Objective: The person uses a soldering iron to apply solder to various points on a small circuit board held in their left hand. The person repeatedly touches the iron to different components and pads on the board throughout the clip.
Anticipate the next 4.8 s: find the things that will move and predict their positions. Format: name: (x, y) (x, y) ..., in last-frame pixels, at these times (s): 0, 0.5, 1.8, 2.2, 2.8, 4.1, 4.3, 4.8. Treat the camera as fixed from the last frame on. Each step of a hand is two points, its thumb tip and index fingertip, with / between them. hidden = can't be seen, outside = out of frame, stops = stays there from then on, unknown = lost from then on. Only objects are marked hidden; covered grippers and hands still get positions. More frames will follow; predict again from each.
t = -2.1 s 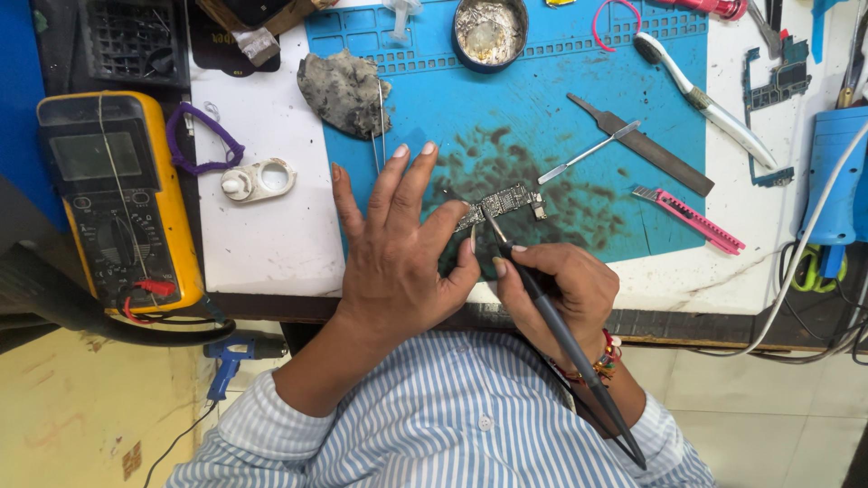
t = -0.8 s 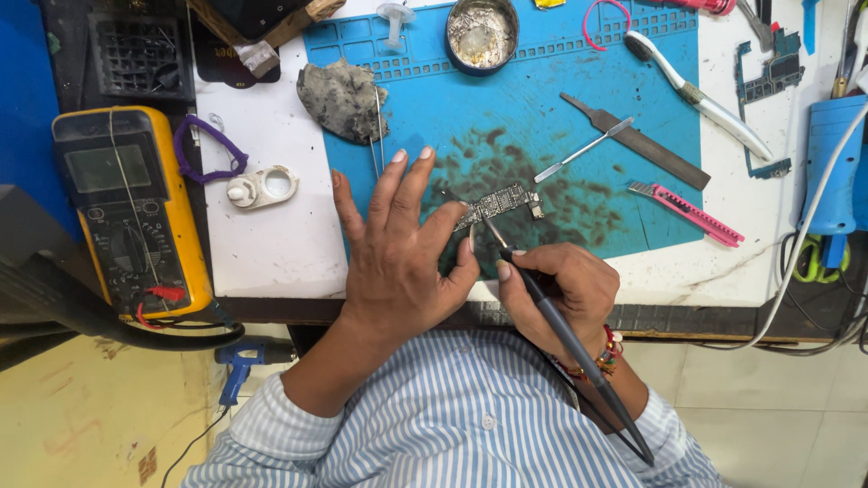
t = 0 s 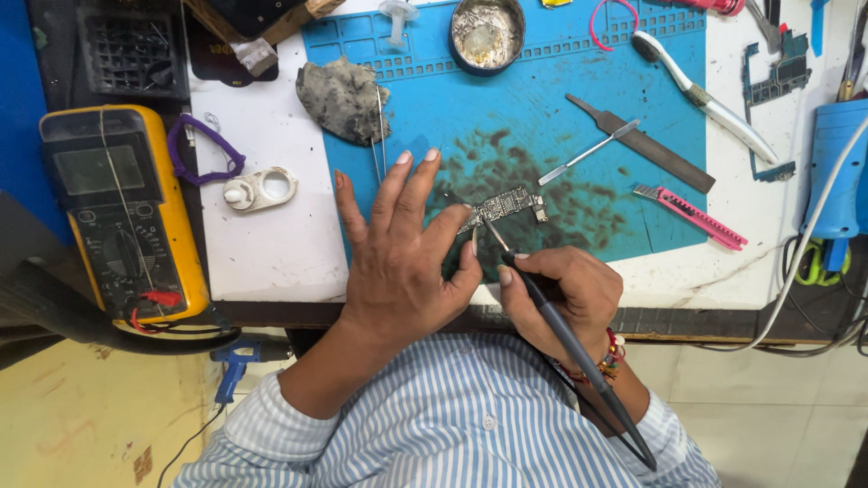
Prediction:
dark grey soldering iron: (564, 335) (566, 336) (561, 330) (561, 331) (564, 335) (583, 355) (594, 355) (601, 390)
small phone circuit board: (498, 206) (498, 207) (498, 205) (497, 204) (497, 206) (447, 258) (448, 255) (451, 289)
left hand: (471, 247)/(459, 213) (471, 247)/(460, 213) (469, 245)/(458, 212) (470, 246)/(458, 212) (470, 249)/(458, 213) (431, 290)/(423, 269) (430, 289)/(425, 266) (437, 315)/(431, 286)
right hand: (507, 269)/(526, 263) (509, 270)/(526, 265) (502, 265)/(523, 258) (502, 265)/(523, 258) (507, 266)/(525, 261) (530, 290)/(540, 285) (545, 294)/(555, 291) (546, 325)/(556, 327)

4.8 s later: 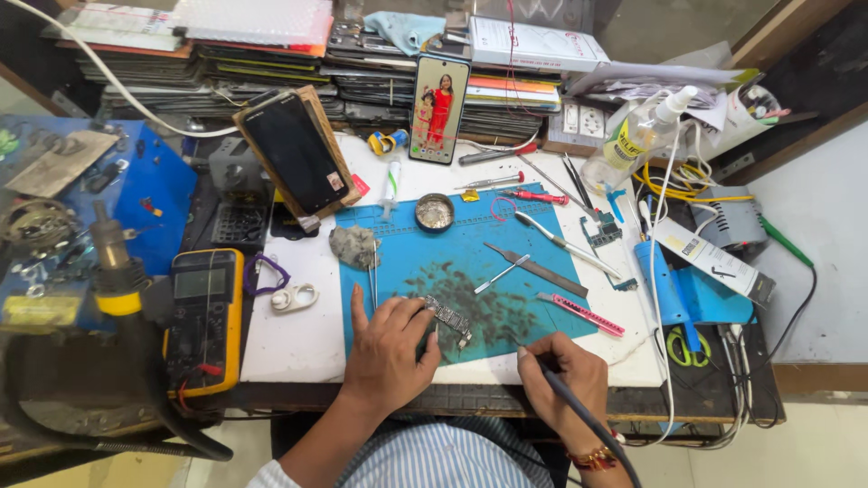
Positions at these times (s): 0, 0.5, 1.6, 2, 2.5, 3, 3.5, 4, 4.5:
dark grey soldering iron: (576, 407) (560, 364) (560, 360) (559, 360) (559, 360) (557, 357) stops
small phone circuit board: (446, 316) (468, 290) (485, 269) stops
left hand: (434, 337)/(429, 313) (465, 314)/(456, 261) (486, 301)/(472, 240) stops
right hand: (527, 349)/(536, 352) (510, 314)/(521, 307) (505, 302)/(521, 297) stops

